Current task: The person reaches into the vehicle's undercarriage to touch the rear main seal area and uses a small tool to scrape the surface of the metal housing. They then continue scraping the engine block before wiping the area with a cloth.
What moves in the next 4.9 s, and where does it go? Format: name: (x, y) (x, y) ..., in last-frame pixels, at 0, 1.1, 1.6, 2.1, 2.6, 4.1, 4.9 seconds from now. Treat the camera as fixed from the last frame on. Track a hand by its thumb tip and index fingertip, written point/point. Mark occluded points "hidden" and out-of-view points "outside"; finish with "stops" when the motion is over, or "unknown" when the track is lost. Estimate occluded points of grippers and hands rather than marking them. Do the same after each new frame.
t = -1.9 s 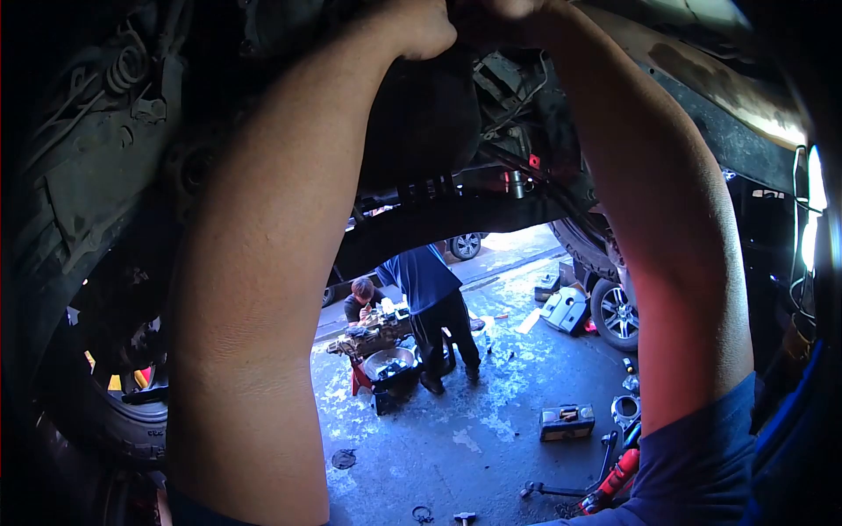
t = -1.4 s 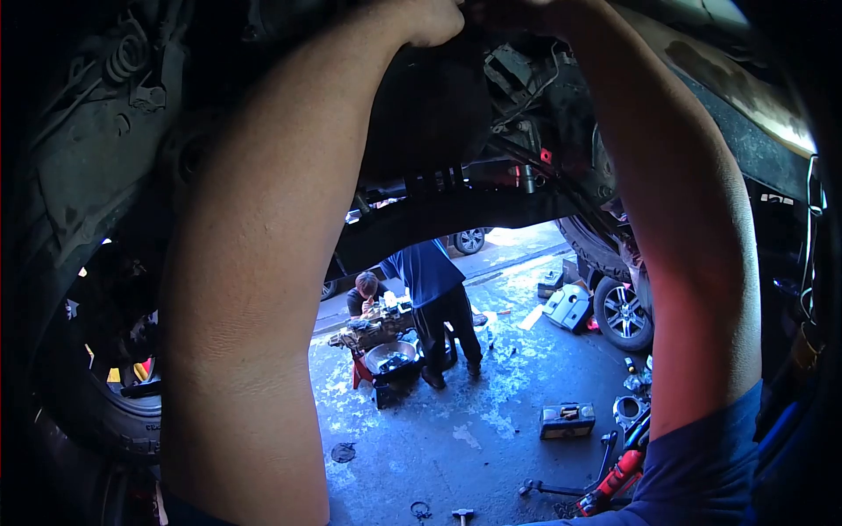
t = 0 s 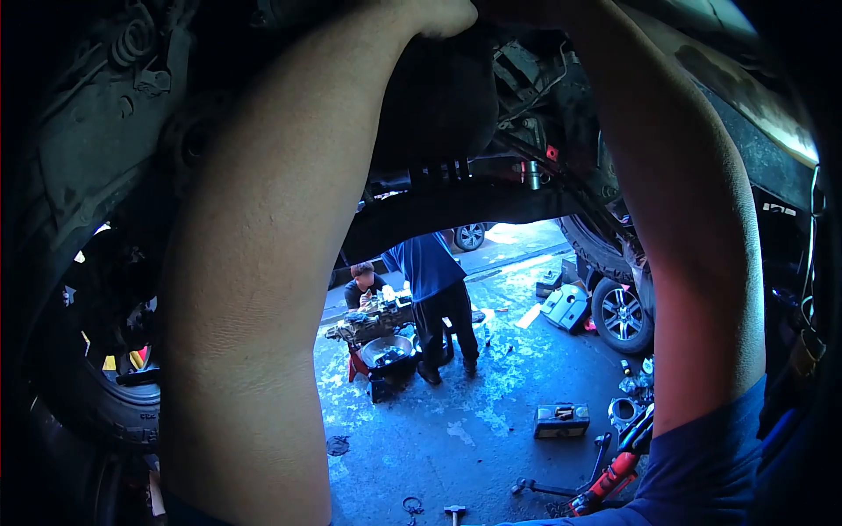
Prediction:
left hand: (454, 5)/outside (461, 7)/(455, 10) (462, 6)/(448, 8) (453, 4)/outside (448, 1)/outside (382, 15)/(386, 8) (390, 15)/(394, 19)

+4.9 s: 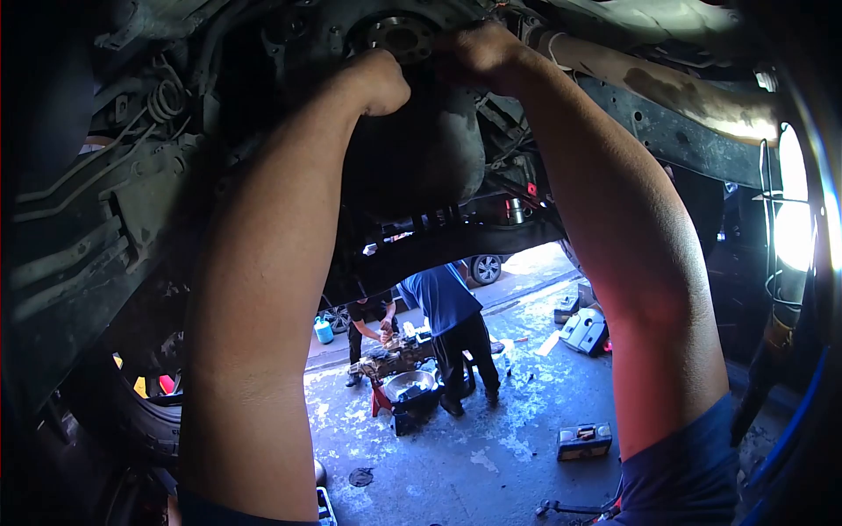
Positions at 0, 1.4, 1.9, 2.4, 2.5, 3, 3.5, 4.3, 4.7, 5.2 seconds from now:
small dark metal scraper tool: (482, 22) hidden hidden hidden hidden hidden hidden (449, 19) (438, 30) (438, 35)
left hand: (383, 92)/(387, 91) (382, 87)/(384, 80) (390, 91)/(380, 80) (391, 93)/(380, 81) (385, 90)/(381, 81) (381, 88)/(375, 81) (383, 91)/(374, 79) (380, 93)/(374, 86) stops
right hand: (433, 52)/(433, 57) (409, 39)/(409, 53) (419, 75)/(406, 60) (390, 55)/(400, 64) (390, 52)/(399, 63) (381, 49)/(401, 59) (370, 47)/(387, 48) (396, 51)/(416, 61) (388, 56)/(400, 65) (386, 60)/(387, 60)

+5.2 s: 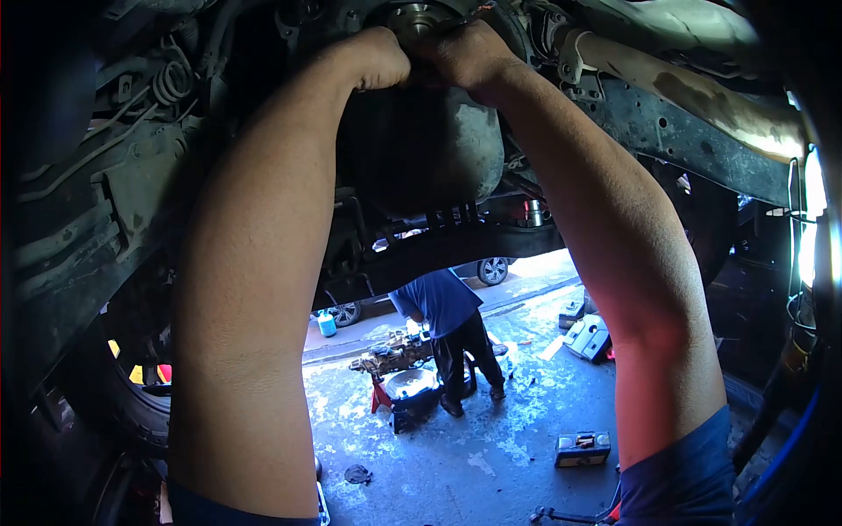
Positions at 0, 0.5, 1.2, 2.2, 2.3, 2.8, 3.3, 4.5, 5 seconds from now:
small dark metal scraper tool: (463, 22) (466, 39) (469, 47) (477, 19) (477, 17) (466, 17) (464, 16) (482, 13) (453, 7)
right hand: (407, 46)/(407, 46) (425, 79)/(412, 58) (418, 69)/(413, 60) (417, 37)/(420, 50) (416, 38)/(421, 50) (415, 31)/(419, 45) (422, 46)/(417, 38) (455, 53)/(442, 38) (443, 62)/(423, 48)

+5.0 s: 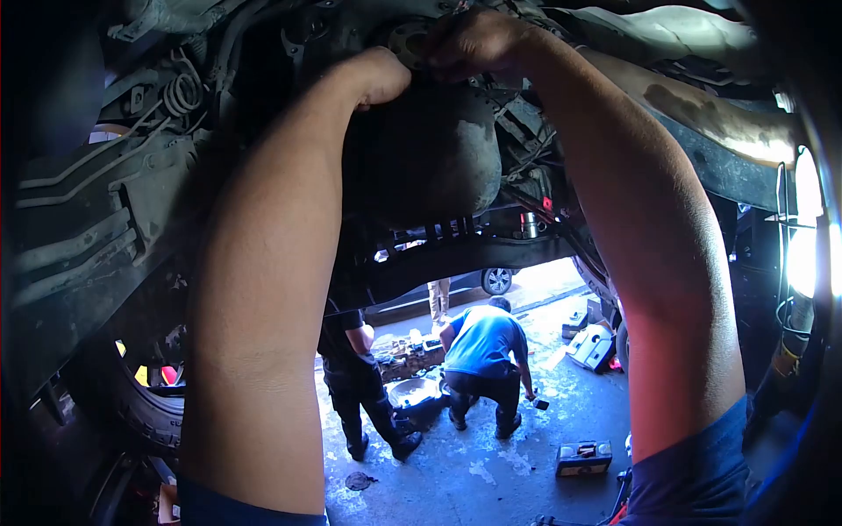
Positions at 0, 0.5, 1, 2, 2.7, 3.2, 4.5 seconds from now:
small dark metal scraper tool: (450, 26) (453, 30) (467, 32) (492, 46) (494, 49) (496, 36) (461, 17)
left hand: (403, 85)/(397, 88) (401, 83)/(396, 84) (404, 88)/(399, 92) (408, 94)/(415, 90) (413, 86)/(414, 87) (413, 88)/(422, 85) (375, 70)/(372, 59)
right hand: (441, 80)/(422, 66) (440, 69)/(434, 67) (474, 81)/(470, 65) (470, 84)/(461, 74) (478, 76)/(472, 72) (474, 69)/(469, 59) (420, 74)/(422, 64)

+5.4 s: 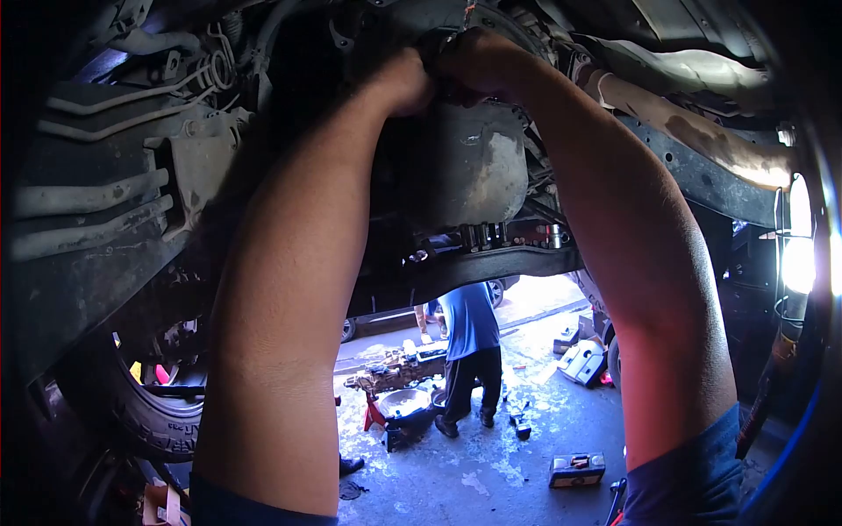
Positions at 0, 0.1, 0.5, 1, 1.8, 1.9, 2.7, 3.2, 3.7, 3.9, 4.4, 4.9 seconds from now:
small dark metal scraper tool: (463, 30) (463, 29) (454, 27) (459, 36) (576, 402) (566, 427) outside outside outside (520, 518) (523, 332) (448, 55)
left hand: (426, 79)/(417, 76) (430, 79)/(420, 77) (422, 84)/(416, 66) (413, 79)/(409, 58) (486, 236)/(488, 221) (493, 318)/(496, 295) (499, 125)/(474, 92) (499, 130)/(481, 93) (414, 60)/(411, 71) (332, 76)/(349, 93) (331, 127)/(315, 112) (369, 172)/(330, 124)
right hand: (428, 67)/(438, 77) (426, 63)/(436, 76) (410, 54)/(424, 71) (415, 70)/(418, 73) (533, 399)/(529, 400) (531, 428)/(529, 430) outside outside outside (501, 523)/(497, 521) (522, 338)/(517, 332) (450, 79)/(450, 76)

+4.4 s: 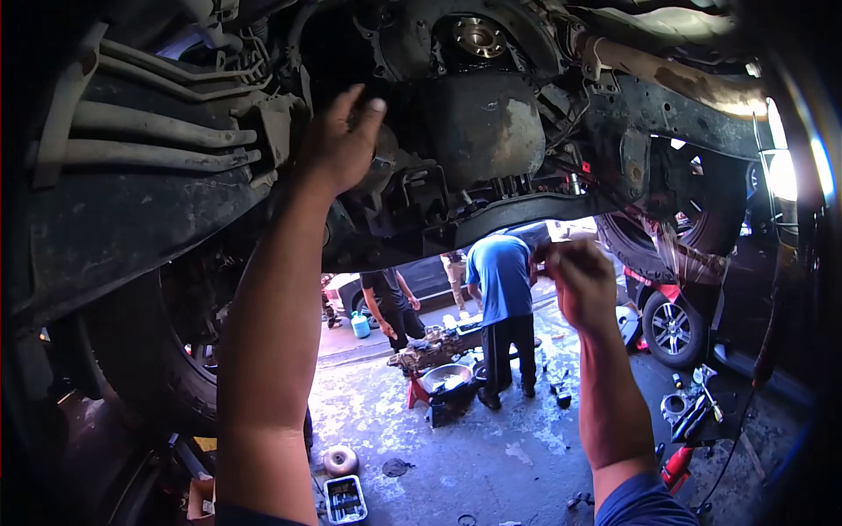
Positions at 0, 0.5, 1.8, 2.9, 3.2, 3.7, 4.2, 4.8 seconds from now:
small dark metal scraper tool: (553, 252) (460, 37) hidden hidden hidden (436, 49) (436, 35) (432, 35)
left hand: (381, 98)/(361, 90) (411, 134)/(373, 100) (410, 143)/(378, 113) stops
right hand: (552, 258)/(547, 253) (465, 56)/(464, 55) (452, 41)/(449, 46) (440, 42)/(435, 49) (443, 47)/(434, 53) (441, 53)/(434, 47) (458, 55)/(434, 45) (446, 52)/(439, 52)

